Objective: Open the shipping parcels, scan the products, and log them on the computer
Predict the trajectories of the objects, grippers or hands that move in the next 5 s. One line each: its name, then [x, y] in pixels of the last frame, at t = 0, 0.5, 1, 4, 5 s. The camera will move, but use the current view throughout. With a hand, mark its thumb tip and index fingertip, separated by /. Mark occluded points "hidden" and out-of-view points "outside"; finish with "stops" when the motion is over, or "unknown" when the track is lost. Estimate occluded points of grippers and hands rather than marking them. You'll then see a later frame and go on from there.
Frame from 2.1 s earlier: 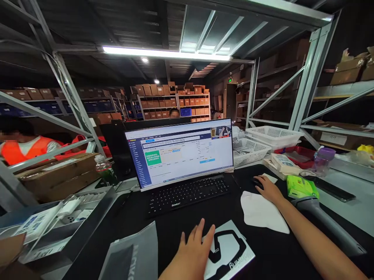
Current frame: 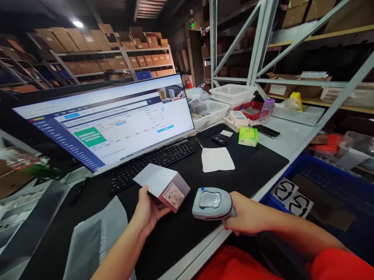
white and red glasses box: [162, 187] [179, 197] [181, 194] stops
gray handheld barcode scanner: [214, 205] [231, 194] [217, 230] hidden [256, 153]
frosted plastic zip pouch: [98, 243] [98, 243] [107, 266] [86, 230] [86, 230]
left hand: [153, 185]/[164, 182] [188, 187]/[165, 169] [121, 208]/[112, 208] [139, 183]/[137, 177] [133, 183]/[130, 179]
right hand: [231, 226]/[228, 228] [223, 219]/[221, 210] [219, 271]/[208, 244] unknown

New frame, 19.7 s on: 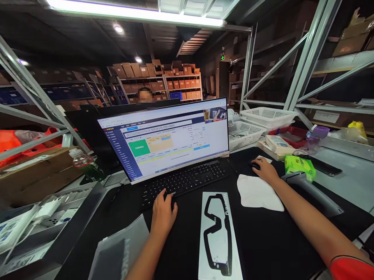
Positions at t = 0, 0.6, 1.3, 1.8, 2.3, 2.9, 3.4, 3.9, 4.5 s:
left hand: [172, 202]/[172, 195] [172, 202]/[172, 196] [172, 202]/[172, 196] [172, 202]/[172, 195] [183, 196]/[184, 185] [192, 184]/[191, 173] [150, 210]/[140, 205] [142, 212]/[137, 214] [133, 212]/[133, 215]

